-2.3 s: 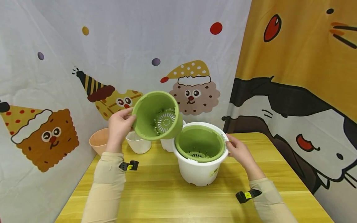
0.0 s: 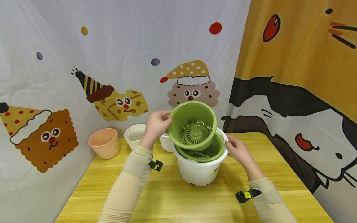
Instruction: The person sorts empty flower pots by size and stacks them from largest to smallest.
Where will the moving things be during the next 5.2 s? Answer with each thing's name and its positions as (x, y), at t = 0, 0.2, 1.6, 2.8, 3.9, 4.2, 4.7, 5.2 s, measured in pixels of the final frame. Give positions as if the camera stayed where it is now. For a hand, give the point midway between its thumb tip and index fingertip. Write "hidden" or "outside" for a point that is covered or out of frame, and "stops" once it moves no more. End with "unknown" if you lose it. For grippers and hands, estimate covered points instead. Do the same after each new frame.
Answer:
smaller green flower pot: (192, 126) (193, 128) (197, 136) (199, 139) stops
left hand: (173, 115) (174, 116) (181, 126) (182, 130) (183, 134) (182, 133) (181, 132) (179, 130)

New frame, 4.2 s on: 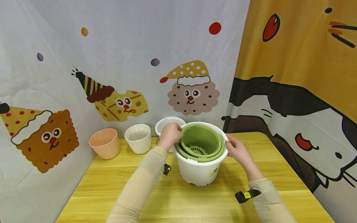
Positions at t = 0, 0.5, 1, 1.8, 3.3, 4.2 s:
left hand: (182, 133) (181, 132) (179, 130) (177, 127) (168, 126) (171, 134)

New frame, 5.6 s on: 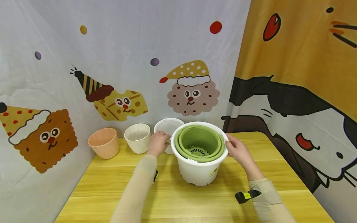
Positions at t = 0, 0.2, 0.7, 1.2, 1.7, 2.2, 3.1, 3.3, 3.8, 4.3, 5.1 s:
small white flower pot with slotted base: (169, 135) (168, 136) (168, 138) (166, 136) (163, 131) (162, 127) (163, 118) (162, 116) (163, 110) (164, 104) (180, 103)
left hand: (170, 141) (170, 142) (169, 143) (168, 139) (165, 134) (164, 130) (164, 125) (164, 124) (163, 120) (162, 115) (177, 116)

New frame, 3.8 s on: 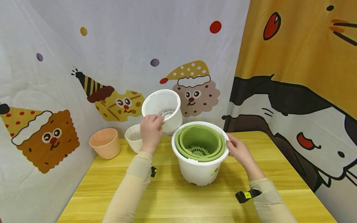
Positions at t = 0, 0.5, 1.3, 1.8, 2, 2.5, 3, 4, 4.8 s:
small white flower pot with slotted base: (163, 110) (164, 104) (179, 103) (190, 109) (194, 112) (200, 121) (201, 127) (202, 134) (202, 137)
left hand: (163, 120) (163, 115) (177, 116) (185, 121) (188, 124) (193, 130) (195, 135) (197, 144) (196, 147)

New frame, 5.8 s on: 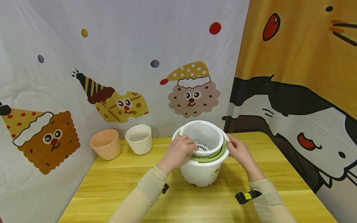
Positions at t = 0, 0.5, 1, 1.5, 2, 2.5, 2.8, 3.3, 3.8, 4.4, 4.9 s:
left hand: (196, 151) (196, 150) (197, 151) (198, 151) (198, 152) (195, 150) (189, 147) (178, 144) (168, 143) (157, 145) (149, 142)

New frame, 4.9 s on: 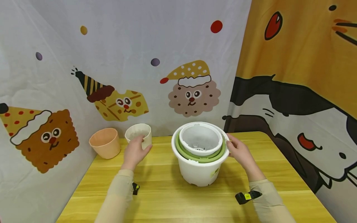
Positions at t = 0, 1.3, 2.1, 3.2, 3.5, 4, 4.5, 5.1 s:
small cream flower pot: (138, 138) (138, 138) (139, 138) (140, 139) (140, 140) (142, 142) (144, 142) (147, 138)

